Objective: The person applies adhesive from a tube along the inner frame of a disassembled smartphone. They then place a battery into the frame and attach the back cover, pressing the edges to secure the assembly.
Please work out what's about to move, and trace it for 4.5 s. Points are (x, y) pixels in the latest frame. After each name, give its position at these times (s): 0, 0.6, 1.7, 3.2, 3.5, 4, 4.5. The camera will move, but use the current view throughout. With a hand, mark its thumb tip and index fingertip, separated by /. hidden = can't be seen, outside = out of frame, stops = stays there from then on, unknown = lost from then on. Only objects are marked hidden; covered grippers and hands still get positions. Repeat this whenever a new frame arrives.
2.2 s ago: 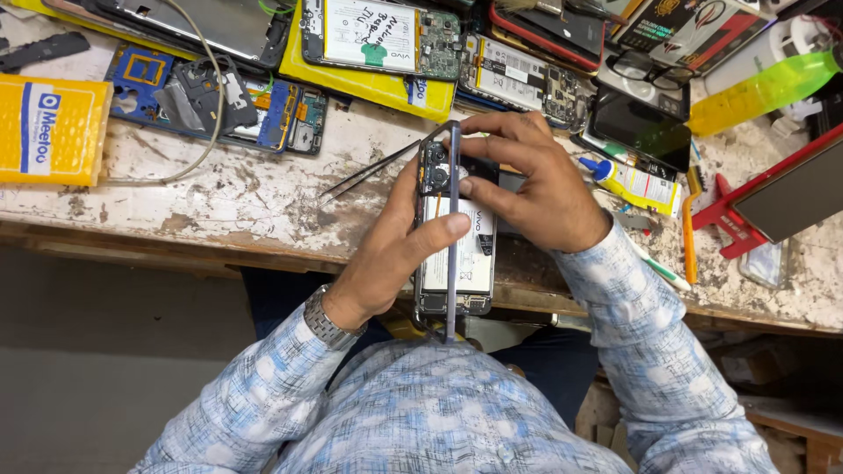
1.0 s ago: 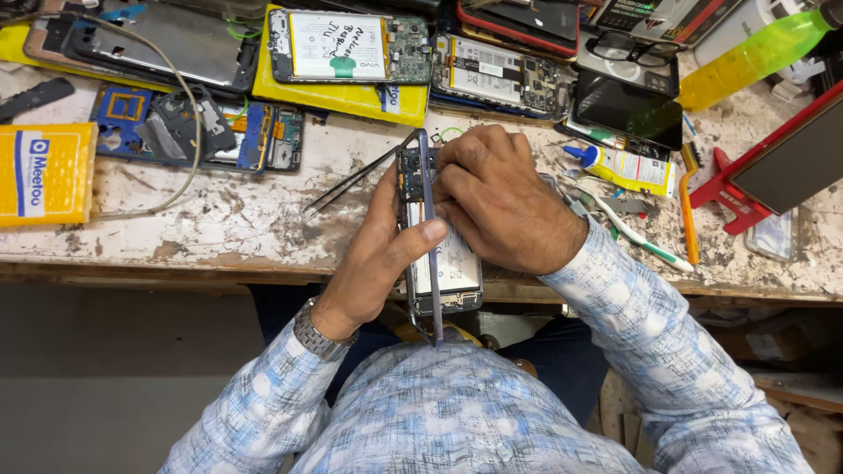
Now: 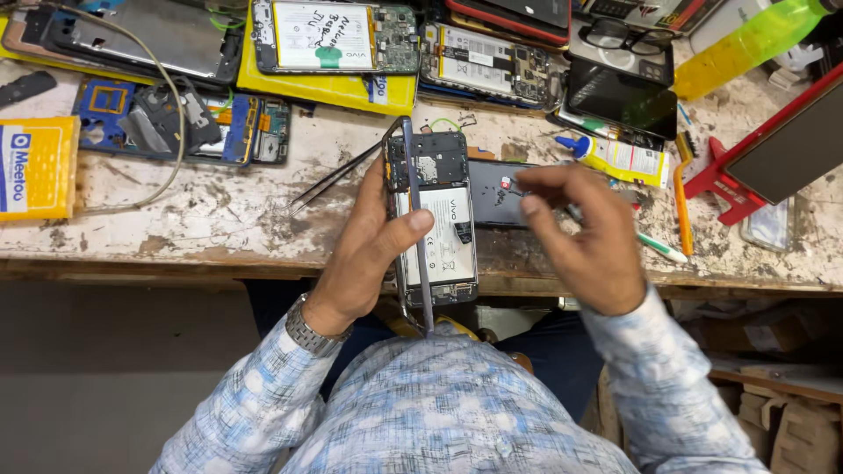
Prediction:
opened smartphone with white battery: (433, 217) (456, 234) (416, 201) (423, 204) (452, 222) (455, 224) (478, 210)
thin blue-grey phone frame: (414, 226) (455, 255) (416, 198) (423, 204) (452, 222) (455, 224) (478, 210)
left hand: (423, 217)/(412, 142) (475, 254)/(445, 155) (446, 195)/(388, 121) (381, 174)/(403, 151) (417, 194)/(432, 160) (427, 194)/(445, 167) (468, 203)/(454, 137)
right hand: (527, 198)/(527, 178) (455, 187)/(480, 141) (455, 275)/(467, 208) (490, 218)/(489, 175) (510, 144)/(498, 136) (519, 142)/(506, 143) (522, 173)/(501, 158)

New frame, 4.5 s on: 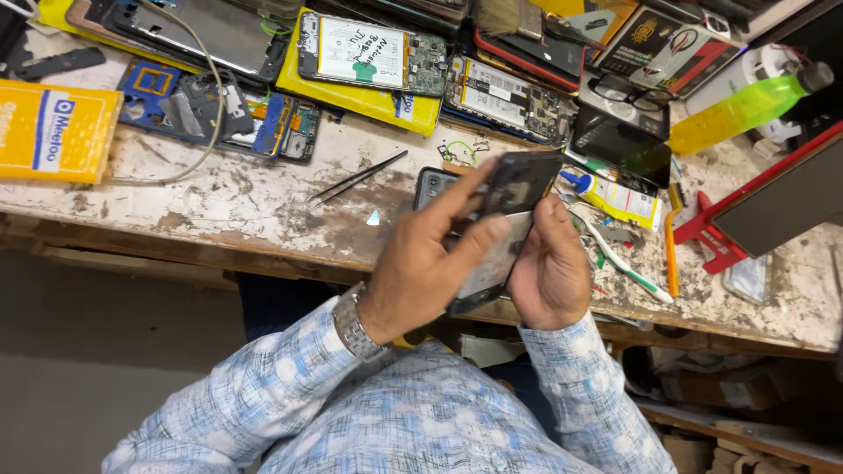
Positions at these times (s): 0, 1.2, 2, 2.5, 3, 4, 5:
opened smartphone with white battery: (502, 232) (519, 215) (518, 220) (501, 234) (501, 234) (478, 213) (444, 202)
thin blue-grey phone frame: (502, 232) (519, 215) (518, 220) (501, 234) (501, 234) (478, 213) (444, 202)
left hand: (496, 222)/(490, 161) (507, 199)/(512, 184) (518, 136)/(530, 148) (498, 161)/(512, 169) (484, 153)/(500, 169) (434, 136)/(468, 136) (375, 128)/(412, 125)
right hand: (545, 204)/(527, 188) (567, 199)/(544, 175) (569, 198)/(562, 194) (579, 175)/(568, 174) (569, 178)/(553, 169) (525, 196)/(521, 198) (481, 246)/(491, 228)

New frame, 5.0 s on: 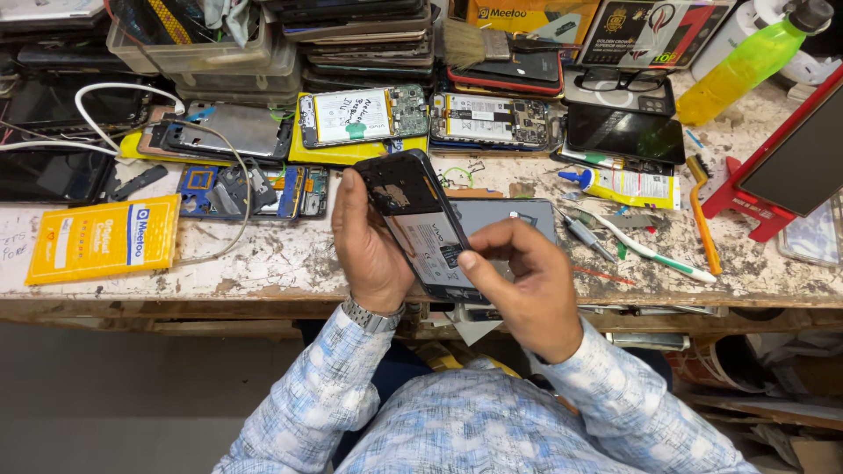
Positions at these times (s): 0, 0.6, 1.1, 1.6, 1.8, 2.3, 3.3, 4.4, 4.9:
opened smartphone with white battery: (421, 226) (455, 255) (460, 244) (468, 249) (473, 245) (476, 241) (503, 215) (534, 183) (516, 200)
thin blue-grey phone frame: (421, 226) (455, 255) (460, 244) (468, 249) (473, 245) (476, 241) (503, 215) (534, 183) (516, 200)
left hand: (346, 178)/(378, 168) (394, 213)/(419, 201) (406, 198)/(431, 197) (426, 193)/(452, 203) (437, 193)/(464, 195) (442, 197)/(468, 197) (463, 218)/(482, 216) (464, 253)/(474, 215) (479, 271)/(480, 225)
right hand: (465, 260)/(472, 241) (498, 199)/(494, 193) (511, 186)/(491, 181) (522, 179)/(515, 186) (531, 173)/(523, 177) (541, 169)/(530, 169) (581, 151)/(564, 148) (626, 126)/(591, 116) (594, 131)/(553, 133)

